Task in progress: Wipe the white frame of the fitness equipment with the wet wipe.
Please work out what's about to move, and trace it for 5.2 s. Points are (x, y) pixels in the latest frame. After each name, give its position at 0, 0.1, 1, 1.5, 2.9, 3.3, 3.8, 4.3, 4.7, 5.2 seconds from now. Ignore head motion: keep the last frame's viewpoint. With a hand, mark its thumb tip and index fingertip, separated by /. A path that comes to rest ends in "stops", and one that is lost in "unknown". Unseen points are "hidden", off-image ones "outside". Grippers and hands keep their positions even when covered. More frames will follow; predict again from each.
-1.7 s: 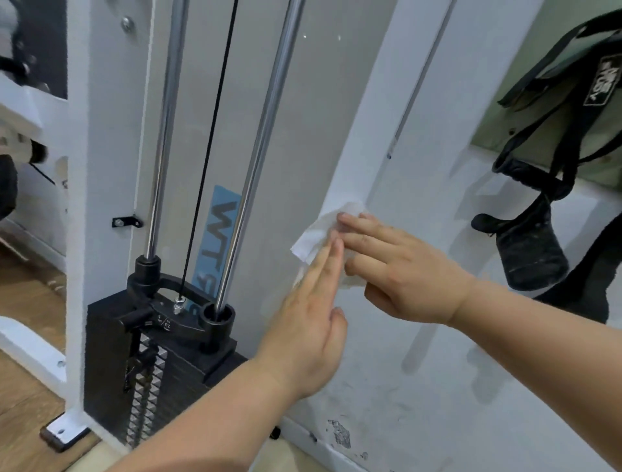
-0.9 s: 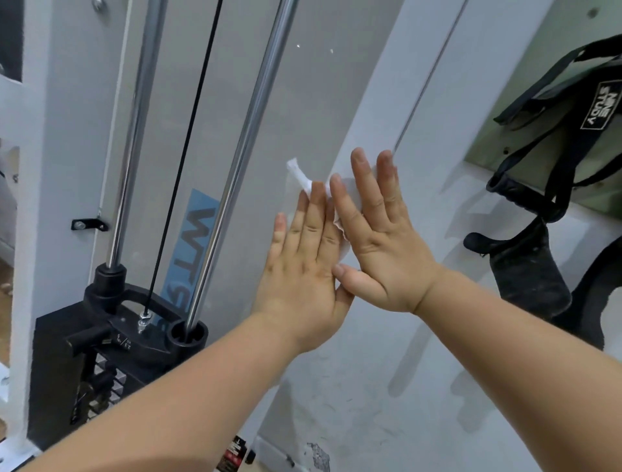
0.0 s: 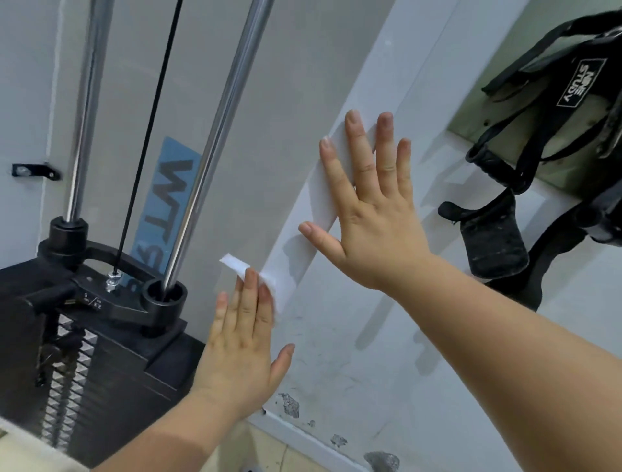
white wet wipe: (255, 280) (261, 265) (231, 330) (197, 414) outside outside outside outside (206, 356) (293, 169)
left hand: (291, 338)/(257, 277) (309, 325)/(269, 263) (284, 384)/(235, 336) (268, 445)/(207, 407) outside outside outside (242, 462)/(169, 450) (286, 396)/(217, 350) (370, 246)/(312, 167)
right hand: (305, 211)/(334, 135) (305, 211)/(333, 135) (270, 349)/(269, 291) (240, 407)/(226, 353) outside/(180, 430) outside/(182, 428) outside/(180, 428) (239, 437)/(219, 389) (285, 367)/(270, 309) (384, 228)/(372, 142)

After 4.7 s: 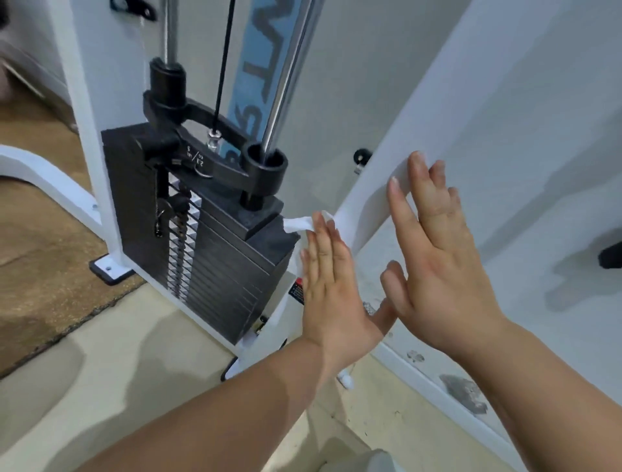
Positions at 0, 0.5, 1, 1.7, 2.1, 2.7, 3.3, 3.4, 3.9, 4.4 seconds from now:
white wet wipe: (309, 230) outside hidden hidden (264, 399) (264, 399) (264, 399) (264, 399) (264, 399) (224, 426)
left hand: (398, 291)/(323, 224) outside unknown
right hand: (403, 258)/(401, 176) outside unknown

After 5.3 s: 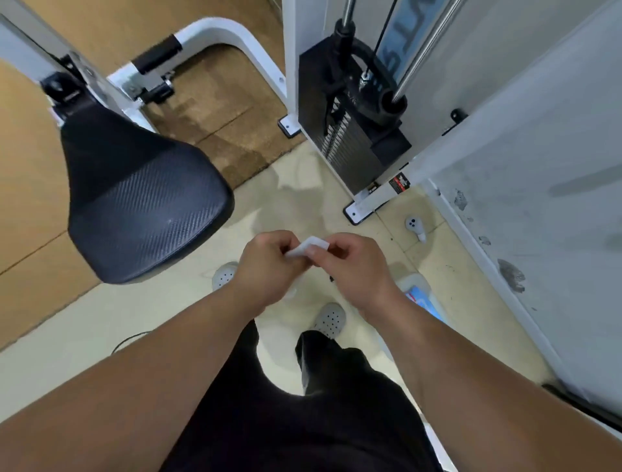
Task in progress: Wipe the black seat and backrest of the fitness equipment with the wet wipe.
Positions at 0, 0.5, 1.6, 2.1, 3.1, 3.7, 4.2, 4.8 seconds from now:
white wet wipe: (307, 249) (132, 268) (151, 232) (152, 207) (114, 139) (115, 149) (195, 215) (166, 185)
left hand: (316, 252)/(295, 266) (135, 240)/(131, 249) (123, 242)/(117, 238) (65, 222)/(74, 232) (64, 231)/(87, 241) (70, 235)/(85, 241) (69, 234)/(88, 242) (67, 234)/(90, 243)
right hand: (309, 248)/(314, 261) (159, 227)/(163, 244) (173, 212)/(167, 190) (133, 251)/(127, 211) (124, 195)/(100, 154) (134, 199)/(97, 171) (210, 263)/(171, 237) (169, 241)/(145, 200)

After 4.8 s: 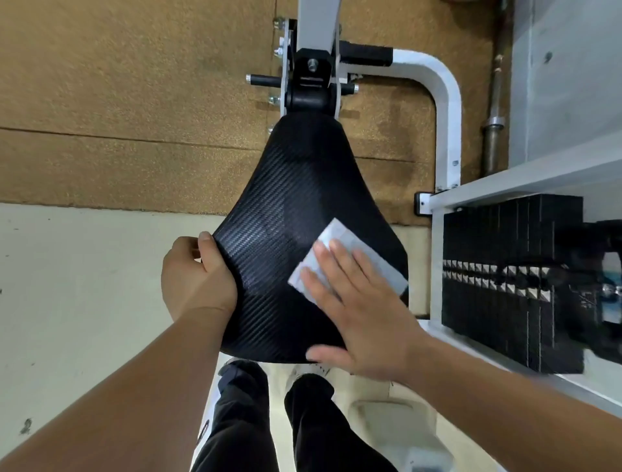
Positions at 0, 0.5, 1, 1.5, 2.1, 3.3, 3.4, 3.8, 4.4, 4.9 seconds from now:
white wet wipe: (346, 268) (326, 140) (376, 226) (387, 261) (384, 221) (397, 248) (393, 280) (378, 244) (287, 161) (229, 272)
left hand: (196, 235)/(207, 252) (196, 234)/(206, 252) (205, 230)/(193, 222) (299, 166)/(261, 152) (294, 167)/(260, 153) (292, 161)/(257, 150) (293, 161)/(256, 149) (291, 156)/(263, 154) (207, 297)/(204, 268) (200, 347)/(203, 308)
right hand: (305, 343)/(309, 264) (287, 190)/(312, 132) (305, 260)/(345, 206) (359, 299)/(384, 242) (358, 259)/(383, 186) (375, 257)/(402, 219) (360, 306)/(401, 260) (320, 288)/(353, 231) (252, 215)/(258, 157) (214, 352)/(203, 282)

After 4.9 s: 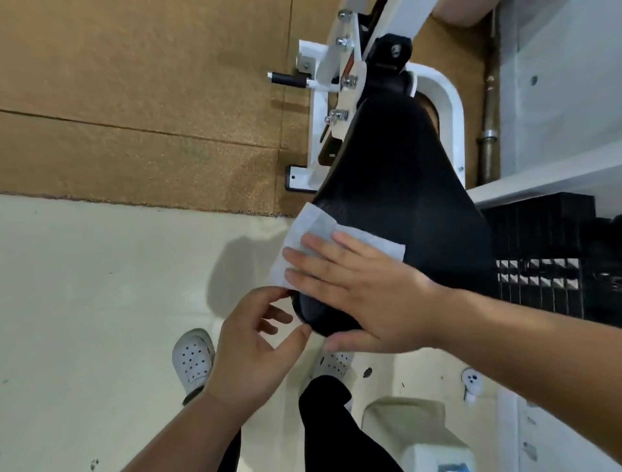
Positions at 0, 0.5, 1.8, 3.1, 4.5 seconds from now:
white wet wipe: (328, 249) (321, 276) (447, 258) hidden hidden
left hand: (309, 327)/(295, 289) (294, 338)/(289, 328) (367, 257)/(368, 279) unknown
right hand: (319, 332)/(295, 261) (307, 375)/(278, 305) (466, 272)/(433, 230) unknown

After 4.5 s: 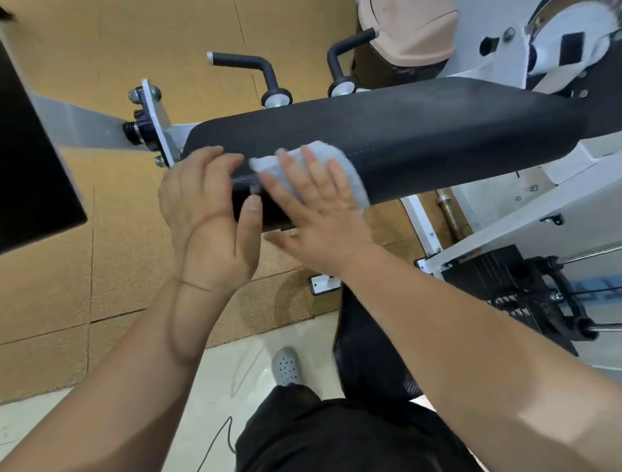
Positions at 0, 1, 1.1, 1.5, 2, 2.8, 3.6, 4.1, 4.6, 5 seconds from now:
white wet wipe: (313, 175) (552, 113) (567, 111) (540, 121) (519, 133) (555, 116) (489, 138) (618, 228) outside outside
left hand: (249, 188)/(234, 159) (424, 201)/(407, 112) (424, 200)/(407, 112) (425, 200)/(408, 112) (424, 204)/(410, 113) (418, 208)/(411, 112) (413, 199)/(413, 110) (495, 201)/(482, 129) outside outside
right hand: (270, 230)/(269, 171) (503, 151)/(523, 110) (516, 139)/(543, 106) (488, 164)/(512, 111) (474, 185)/(490, 128) (491, 142)/(527, 102) (486, 163)/(467, 128) outside outside outside

